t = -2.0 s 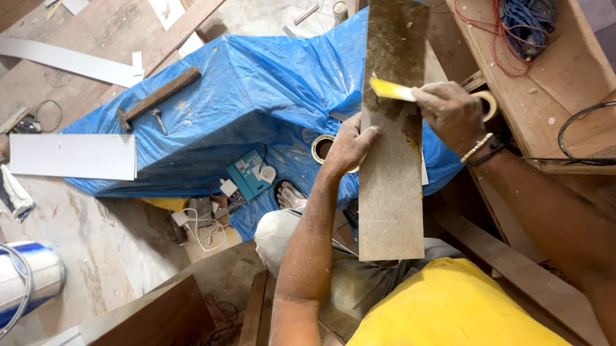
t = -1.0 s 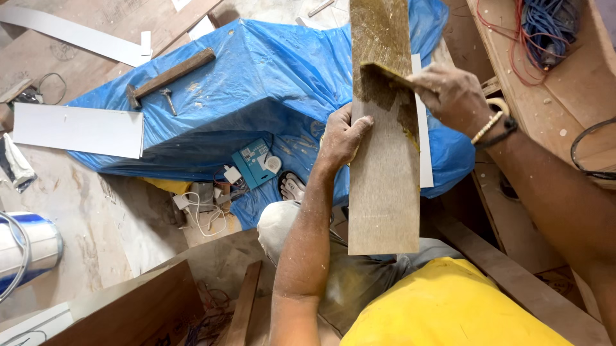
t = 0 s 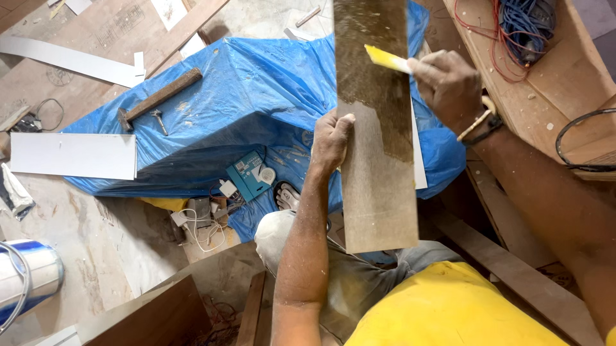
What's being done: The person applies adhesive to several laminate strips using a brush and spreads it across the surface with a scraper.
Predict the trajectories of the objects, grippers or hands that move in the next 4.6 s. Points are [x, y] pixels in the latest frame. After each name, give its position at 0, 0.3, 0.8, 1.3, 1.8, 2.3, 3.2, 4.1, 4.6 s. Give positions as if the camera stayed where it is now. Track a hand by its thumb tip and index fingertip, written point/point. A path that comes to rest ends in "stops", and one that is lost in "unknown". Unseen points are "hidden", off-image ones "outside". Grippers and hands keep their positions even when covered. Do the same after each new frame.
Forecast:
glue-coated laminate strip: [375, 111] [369, 113] [379, 114] [383, 111] [389, 109] [394, 92] [392, 99] [260, 129] [259, 131]
small flat glue scraper: [395, 62] [402, 120] [399, 53] [389, 90] [385, 93] [360, 90] [407, 75] [343, 150] [360, 152]
left hand: [349, 115]/[357, 113] [344, 115]/[351, 116] [361, 117]/[369, 116] [363, 114]/[372, 117] [403, 156]/[392, 125] [401, 149]/[401, 138] [375, 130]/[368, 126] [242, 124]/[234, 117] [239, 127]/[235, 123]
right hand: [414, 73]/[411, 64] [428, 126]/[421, 119] [416, 69]/[417, 66] [407, 109]/[406, 101] [404, 111]/[401, 102] [383, 105]/[378, 97] [416, 65]/[419, 65] [348, 146]/[352, 144] [363, 150]/[363, 149]

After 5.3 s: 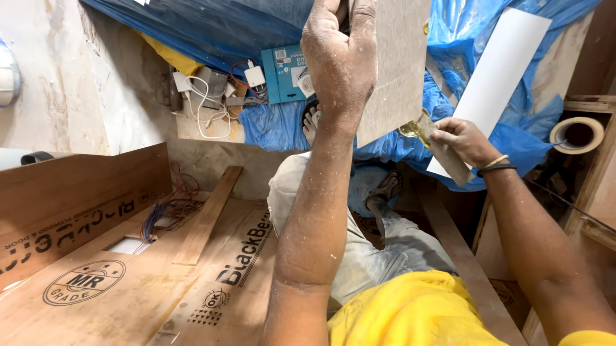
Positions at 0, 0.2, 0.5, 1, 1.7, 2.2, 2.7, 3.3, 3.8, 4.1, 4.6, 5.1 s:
glue-coated laminate strip: [398, 38] [399, 43] [365, 41] [339, 46] [416, 10] outside outside outside [511, 15] [502, 5] outside [530, 24]
small flat glue scraper: [443, 149] [439, 124] [454, 109] [431, 124] [506, 69] [503, 86] [540, 17] [471, 87] outside outside outside outside
left hand: outside outside/[363, 2] outside/[322, 14] [280, 9]/[286, 9] [377, 22]/[380, 7] [431, 20]/outside [439, 29]/[451, 3] [423, 25]/outside [456, 47]/[465, 26] [456, 48]/[464, 25] [470, 58]/[474, 27] [459, 69]/[468, 34]
right hand: [436, 132]/[432, 131] [438, 125]/[441, 122] [461, 114]/[469, 120] [439, 120]/[431, 115] [522, 66]/[516, 67] [505, 70]/[512, 75] [552, 49]/[553, 51] [480, 126]/[480, 118] outside [516, 36]/[520, 25] [525, 6]/outside outside

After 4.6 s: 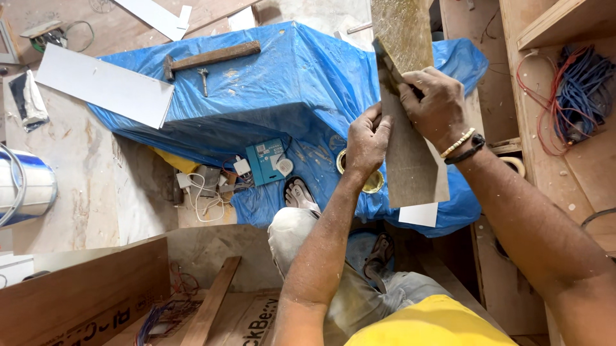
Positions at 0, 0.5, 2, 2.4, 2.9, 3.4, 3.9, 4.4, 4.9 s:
glue-coated laminate strip: [405, 82] [420, 94] [404, 80] [392, 74] [425, 84] [398, 66] [409, 74] [413, 72] [415, 67]
small flat glue scraper: [392, 67] [424, 64] [403, 87] [391, 89] [434, 89] [427, 152] [421, 69] [417, 123] [419, 79]
left hand: [388, 119]/[386, 101] [388, 128]/[387, 107] [400, 132]/[393, 110] [412, 153]/[404, 117] [392, 135]/[398, 127] [369, 118]/[376, 112] [383, 121]/[388, 111] [381, 112]/[389, 107] [398, 138]/[397, 112]
right hand: [403, 84]/[402, 78] [440, 73]/[441, 69] [416, 107]/[414, 98] [400, 108]/[398, 98] [436, 86]/[438, 82] [452, 156]/[443, 145] [438, 81]/[436, 77] [437, 135]/[434, 128] [431, 99]/[429, 91]

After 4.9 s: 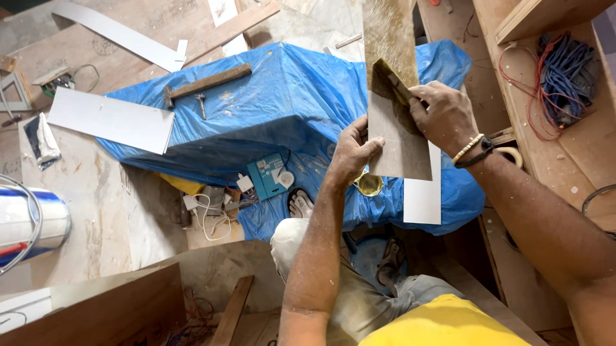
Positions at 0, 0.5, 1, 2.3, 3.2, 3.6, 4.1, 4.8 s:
glue-coated laminate strip: [393, 72] [392, 61] [391, 63] [362, 36] [361, 43] [432, 59] [421, 66] [373, 81]
small flat glue scraper: [397, 83] [381, 69] [400, 110] [341, 88] [399, 137] [482, 70] [457, 71] [405, 93]
left hand: [383, 140]/[381, 115] [389, 148]/[382, 119] [377, 134]/[375, 112] [373, 134]/[362, 104] [346, 123]/[343, 103] [391, 159]/[384, 126] [395, 141]/[387, 162] [345, 117]/[391, 108]
right hand: [410, 101]/[408, 93] [401, 82]/[401, 77] [420, 117]/[416, 113] [358, 102]/[357, 95] [430, 146]/[422, 137] [490, 54]/[494, 54] [467, 74]/[460, 70] [416, 90]/[409, 85]

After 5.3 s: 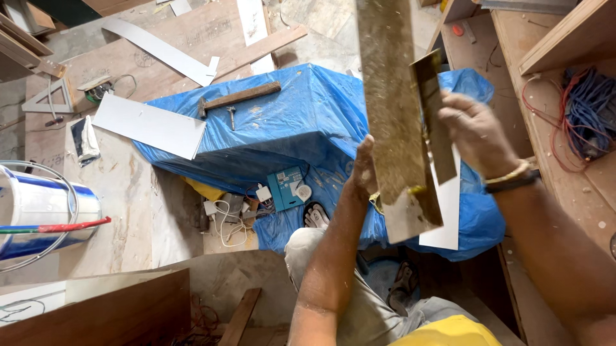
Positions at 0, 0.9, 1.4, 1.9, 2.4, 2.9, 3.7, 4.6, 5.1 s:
glue-coated laminate strip: [393, 111] [323, 118] [323, 104] [320, 107] [324, 118] [331, 111] [335, 110] [347, 115] [278, 110]
small flat glue scraper: [435, 117] [382, 183] [374, 173] [375, 180] [373, 210] [383, 172] [415, 200] [397, 204] [451, 206]
left hand: [366, 135]/[409, 130] [322, 145]/[350, 125] [325, 141]/[355, 117] [319, 147]/[354, 119] [313, 146]/[352, 119] [316, 144]/[357, 114] [303, 133]/[370, 117] [319, 137]/[369, 120] [250, 126]/[293, 107]
right hand: [448, 109]/[438, 102] [399, 197]/[399, 189] [395, 186]/[391, 180] [398, 193]/[394, 183] [396, 223]/[392, 213] [404, 180]/[401, 174] [426, 210]/[418, 201] [418, 216]/[415, 207] [461, 205]/[458, 194]

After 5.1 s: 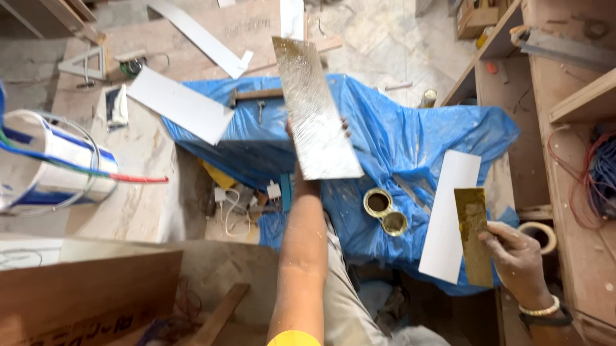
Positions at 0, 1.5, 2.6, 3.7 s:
glue-coated laminate strip: [313, 108] [290, 121] stops
small flat glue scraper: [474, 235] [463, 274] [519, 295] [405, 204]
white laminate strip with grey back: [449, 216] [449, 216] [473, 203] [322, 165]
left hand: [284, 120]/[330, 108] [216, 187]/[239, 199] [481, 187]/[431, 168] [314, 149]/[340, 112]
right hand: [484, 236]/[483, 224] [464, 264]/[467, 265] [532, 312]/[534, 306] [400, 206]/[413, 205]

